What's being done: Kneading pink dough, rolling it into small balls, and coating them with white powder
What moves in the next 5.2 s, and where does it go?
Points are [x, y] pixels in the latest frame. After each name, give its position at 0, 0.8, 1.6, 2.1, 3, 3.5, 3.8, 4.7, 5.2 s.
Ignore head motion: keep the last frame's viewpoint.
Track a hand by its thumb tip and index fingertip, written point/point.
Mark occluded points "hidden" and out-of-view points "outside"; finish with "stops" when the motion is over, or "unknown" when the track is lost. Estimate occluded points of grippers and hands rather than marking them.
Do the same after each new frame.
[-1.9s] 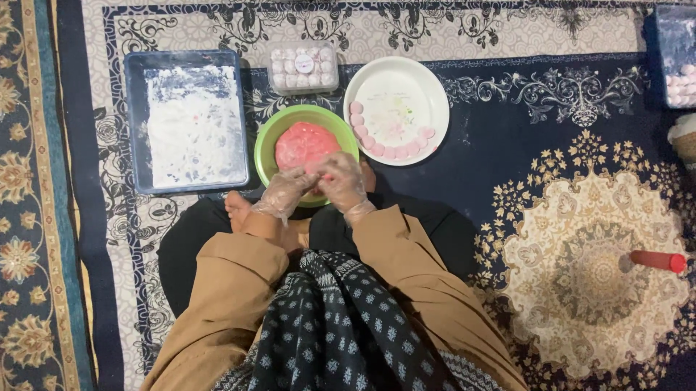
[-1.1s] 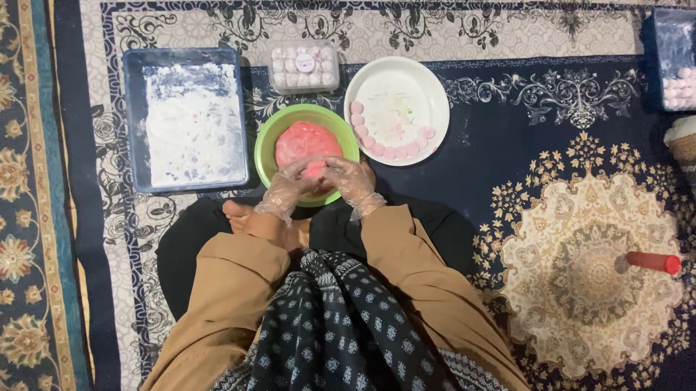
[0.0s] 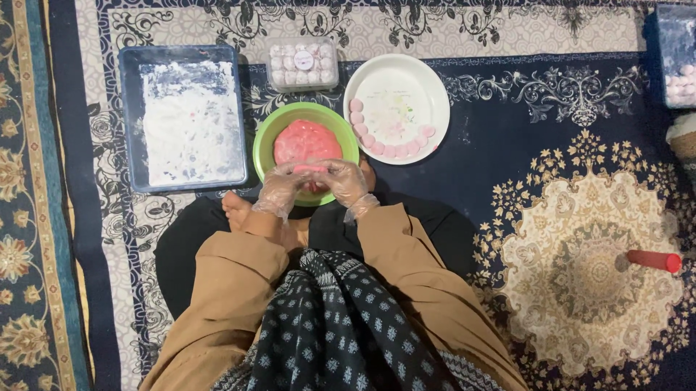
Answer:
small piece of pink dough: [310, 168] [324, 169] [320, 166] [313, 168] [316, 160] [317, 166] [319, 160] [314, 167] [314, 160]
left hand: [317, 172]/[312, 166] [299, 184]/[306, 173] [324, 175]/[316, 159] [319, 174]/[311, 166] [296, 162]/[298, 161] [304, 170]/[310, 163] [310, 171]/[306, 160] [303, 165]/[301, 165] [286, 159]/[288, 161]
right hand: [318, 173]/[318, 162] [333, 156]/[340, 154] [320, 165]/[324, 154] [320, 168]/[323, 160] [336, 152]/[337, 144] [312, 173]/[313, 160] [322, 162]/[327, 153] [324, 159]/[326, 153] [342, 147]/[342, 143]

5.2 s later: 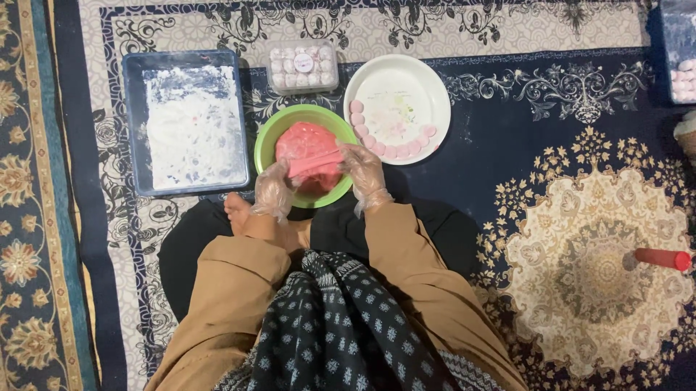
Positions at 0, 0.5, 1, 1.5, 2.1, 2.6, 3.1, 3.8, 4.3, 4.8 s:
left hand: [287, 162]/[289, 164] [300, 171]/[312, 174] [326, 179]/[315, 168] [320, 173]/[315, 169] [317, 173]/[311, 160] [302, 165]/[298, 159] [309, 179]/[303, 174] [314, 169]/[309, 161] [318, 179]/[315, 169] [311, 173]/[304, 160]
right hand: [341, 150]/[342, 145] [310, 181]/[309, 161] [323, 168]/[322, 157] [316, 178]/[315, 165] [314, 173]/[317, 158] [331, 165]/[331, 148] [343, 156]/[348, 148] [322, 164]/[325, 157] [319, 168]/[323, 158] [317, 171]/[322, 147]

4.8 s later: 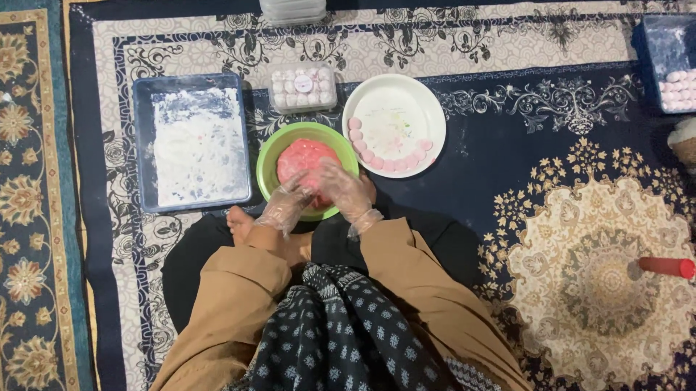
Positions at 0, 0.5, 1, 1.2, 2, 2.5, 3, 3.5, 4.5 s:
left hand: [312, 188]/[304, 176] [314, 188]/[308, 181] [299, 178]/[298, 177] [290, 176]/[290, 175] [303, 184]/[298, 182] [318, 194]/[315, 185] [312, 184]/[308, 176] [311, 191]/[305, 181] [308, 193]/[313, 178]
right hand: [316, 185]/[321, 162] [320, 187]/[322, 175] [331, 173]/[333, 161] [341, 167]/[344, 156] [325, 175]/[325, 166] [316, 189]/[318, 174] [322, 182]/[323, 162] [317, 187]/[324, 175] [315, 189]/[316, 177]

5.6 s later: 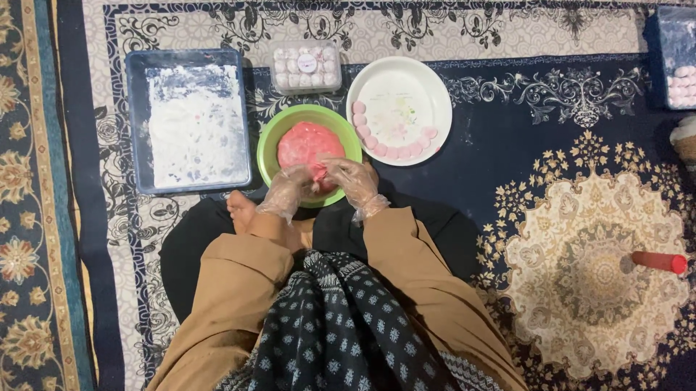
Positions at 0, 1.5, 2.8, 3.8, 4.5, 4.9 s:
left hand: [312, 171]/[309, 167] [316, 171]/[312, 164] [313, 173]/[309, 166] [326, 179]/[322, 171] [319, 177]/[316, 172] [316, 171]/[312, 162]
right hand: [327, 168]/[323, 157] [312, 177]/[320, 161] [316, 184]/[318, 159] [320, 185]/[319, 167] [323, 178]/[320, 171] [316, 179]/[320, 149]

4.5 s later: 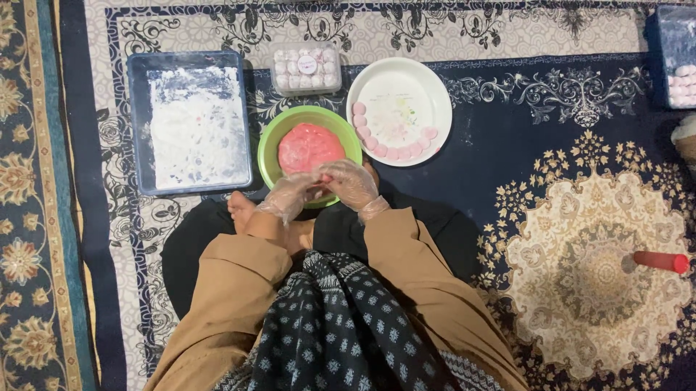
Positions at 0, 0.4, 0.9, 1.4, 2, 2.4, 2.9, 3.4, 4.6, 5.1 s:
small piece of pink dough: [325, 178] [320, 171] [317, 169] [314, 158] hidden hidden hidden hidden hidden hidden
left hand: [319, 179]/[316, 174] [316, 173]/[312, 163] [319, 171]/[312, 162] [287, 138]/[303, 134] [268, 145]/[298, 86] [247, 114]/[295, 98] [229, 158]/[239, 101] [228, 161]/[251, 99] [226, 199]/[219, 137] [221, 136]/[256, 102]
right hand: [323, 180]/[320, 173] [316, 181]/[320, 151] [310, 185]/[310, 160] [310, 170]/[307, 148] [263, 157]/[266, 103] [248, 155]/[254, 97] [234, 179]/[236, 119] [235, 205]/[233, 137] [249, 187]/[234, 123] [228, 212]/[233, 153]

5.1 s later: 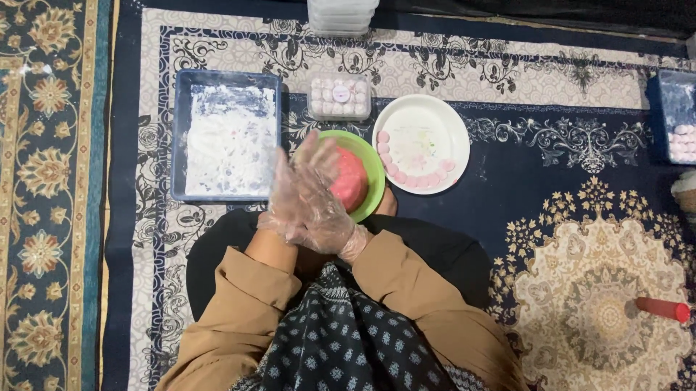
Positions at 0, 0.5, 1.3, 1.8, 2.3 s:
left hand: [271, 156]/[304, 128] [262, 155]/[301, 133] [258, 158]/[295, 138] [278, 164]/[310, 153] [248, 150]/[277, 128]
right hand: [274, 227]/[284, 172] [290, 227]/[305, 174] [300, 215]/[309, 168] [292, 214]/[293, 162] [256, 215]/[252, 163]

